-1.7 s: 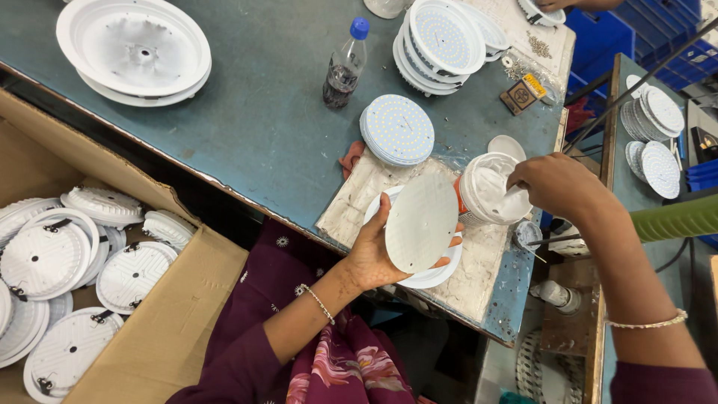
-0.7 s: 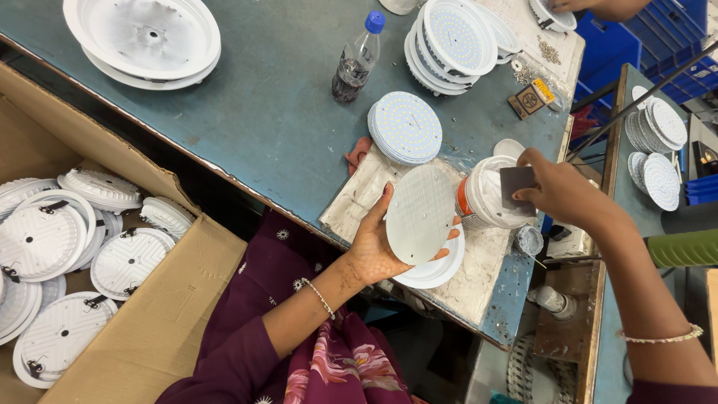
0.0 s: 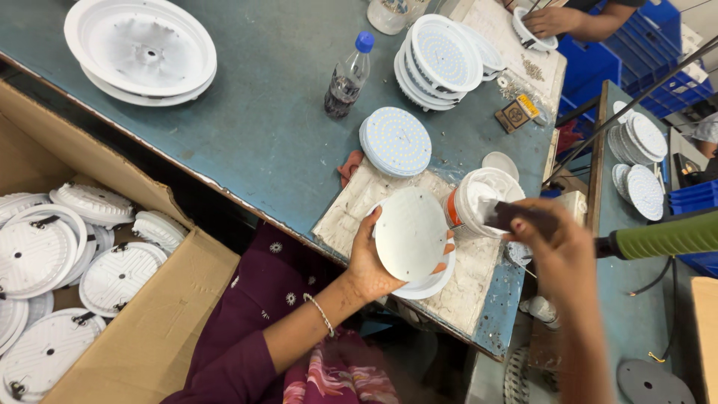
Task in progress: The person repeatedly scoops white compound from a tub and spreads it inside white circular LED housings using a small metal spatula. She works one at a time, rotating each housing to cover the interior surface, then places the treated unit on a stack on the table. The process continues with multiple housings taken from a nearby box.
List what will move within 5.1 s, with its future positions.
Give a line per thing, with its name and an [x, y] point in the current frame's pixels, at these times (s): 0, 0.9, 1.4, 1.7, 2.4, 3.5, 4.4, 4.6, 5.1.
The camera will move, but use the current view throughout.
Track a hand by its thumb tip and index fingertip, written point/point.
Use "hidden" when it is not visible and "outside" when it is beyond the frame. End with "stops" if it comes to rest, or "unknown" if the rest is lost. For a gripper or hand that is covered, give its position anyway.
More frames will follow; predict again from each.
small metal spatula: [518, 218] [420, 285] [470, 268] [462, 276] [463, 282] [448, 276] [466, 290] [450, 278] [426, 304]
round flat LED board: [411, 233] [406, 257] [420, 268] [424, 267] [430, 271] [429, 261] [422, 252] [426, 253] [417, 250]
left hand: [371, 206]/[428, 206] [381, 239]/[423, 236] [412, 269]/[433, 232] [422, 272]/[440, 234] [431, 259]/[447, 237] [417, 221]/[445, 237] [404, 219]/[435, 226] [415, 239]/[432, 221] [406, 240]/[416, 217]
right hand: [517, 224]/[520, 206] [417, 301]/[423, 276] [456, 261]/[454, 261] [450, 273]/[455, 265] [450, 277]/[458, 259] [443, 284]/[443, 264] [455, 285]/[457, 270] [442, 276]/[448, 261] [426, 307]/[430, 285]

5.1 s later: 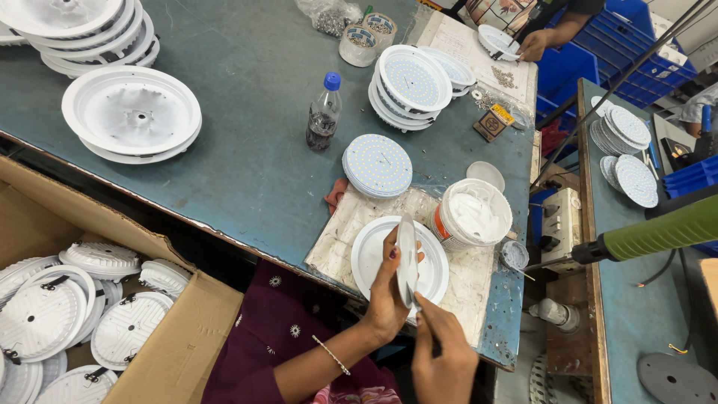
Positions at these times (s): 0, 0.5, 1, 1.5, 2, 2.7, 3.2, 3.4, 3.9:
small metal spatula: [420, 313] [436, 299] [440, 257] [428, 305] [425, 275] [442, 285] [433, 314] [428, 335] [481, 287]
round flat LED board: [406, 261] [406, 263] [407, 267] [403, 270] [407, 280] [418, 278] [412, 267] [401, 263] [410, 267]
left hand: [393, 253]/[403, 230] [385, 252]/[407, 236] [380, 249]/[418, 244] [374, 245]/[414, 242] [391, 250]/[425, 261] [395, 246]/[430, 255] [379, 235]/[425, 237] [366, 224]/[422, 232] [427, 308]/[436, 250]
right hand: [420, 316]/[421, 294] [425, 295]/[426, 277] [442, 256]/[440, 237] [434, 307]/[429, 288] [426, 280]/[420, 257] [444, 287]/[438, 265] [434, 320]/[429, 294] [431, 334]/[426, 312] [478, 291]/[484, 279]

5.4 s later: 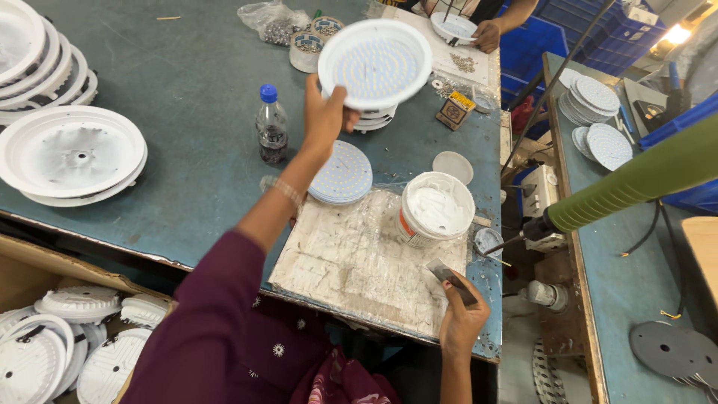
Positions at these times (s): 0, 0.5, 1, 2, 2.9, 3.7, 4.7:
round flat LED board: [377, 66] [414, 34] [412, 43] hidden hidden hidden hidden
white round LED housing: [375, 64] [413, 35] [412, 46] hidden [404, 65] stops
white round LED housing: [22, 368] [22, 368] [22, 368] [22, 368] [31, 363] [59, 346] [368, 273]
left hand: [343, 87]/[333, 74] [399, 37]/[377, 28] [410, 43]/[396, 39] [40, 311]/[71, 300] [87, 357]/[16, 359] [73, 347]/[55, 357] [340, 244]/[355, 245]

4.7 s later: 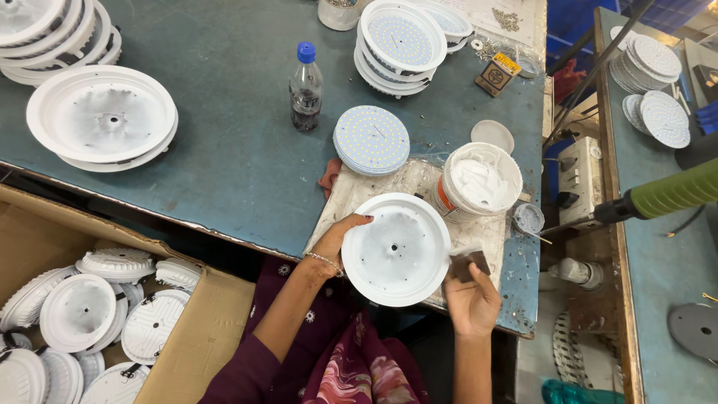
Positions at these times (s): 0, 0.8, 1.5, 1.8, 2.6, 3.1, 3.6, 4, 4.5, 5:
small metal spatula: [469, 265] [470, 269] [471, 265] [539, 201] [499, 182] [510, 163] [505, 169] [526, 171] [436, 231] [414, 248]
left hand: [366, 217]/[380, 218] [343, 193]/[381, 199] [366, 208]/[381, 197] stops
right hand: [475, 268]/[472, 249] [479, 271]/[475, 252] [477, 268]/[477, 253] [539, 205]/[544, 194] [500, 189]/[495, 179] [505, 168]/[509, 144] [503, 172]/[504, 145] [523, 171]/[542, 156] [441, 245]/[436, 221] [417, 270]/[409, 248]

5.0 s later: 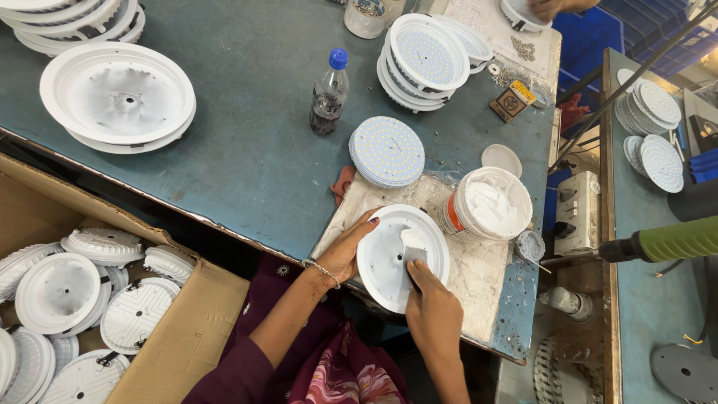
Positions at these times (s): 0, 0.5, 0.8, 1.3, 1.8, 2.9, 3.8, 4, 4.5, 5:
small metal spatula: [415, 265] [434, 270] [438, 241] [407, 231] [393, 286] [391, 286] [418, 252] [413, 258] [422, 230] [391, 261]
right hand: [416, 286]/[410, 264] [441, 274]/[442, 260] [438, 236]/[440, 243] [398, 228]/[400, 224] [409, 294]/[378, 277] [387, 303]/[395, 273] [418, 251]/[420, 236] [413, 270]/[419, 251] [414, 237]/[418, 247] [395, 268]/[392, 252]

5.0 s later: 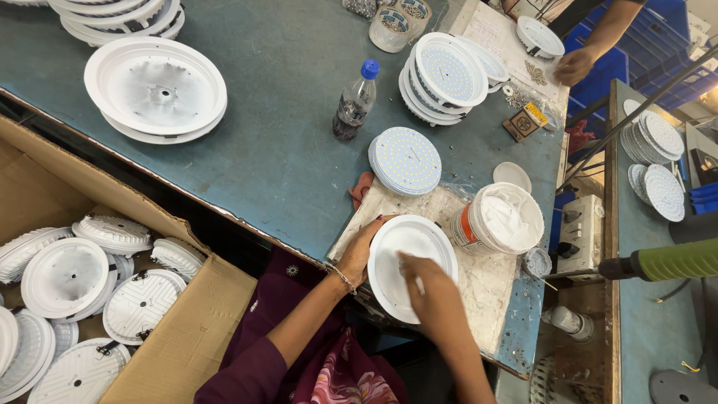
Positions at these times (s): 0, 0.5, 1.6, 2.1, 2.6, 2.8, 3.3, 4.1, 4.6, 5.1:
small metal spatula: [406, 267] [396, 256] [412, 309] [419, 280] [435, 294] [409, 295] [398, 294] [436, 278] [430, 246] [424, 277]
left hand: [377, 219]/[400, 218] [381, 222]/[401, 221] [388, 229]/[402, 221] [388, 230]/[402, 222] [388, 229]/[400, 221] [388, 229]/[399, 221] [389, 230]/[400, 224] [389, 231]/[399, 223] [385, 221]/[400, 222] [384, 223]/[399, 223]
right hand: [411, 274]/[408, 258] [400, 262]/[392, 243] [424, 312]/[408, 294] [430, 291]/[415, 273] [433, 298]/[430, 282] [407, 308]/[408, 276] [413, 302]/[387, 281] [444, 288]/[431, 267] [427, 249]/[430, 249] [425, 284]/[412, 265]

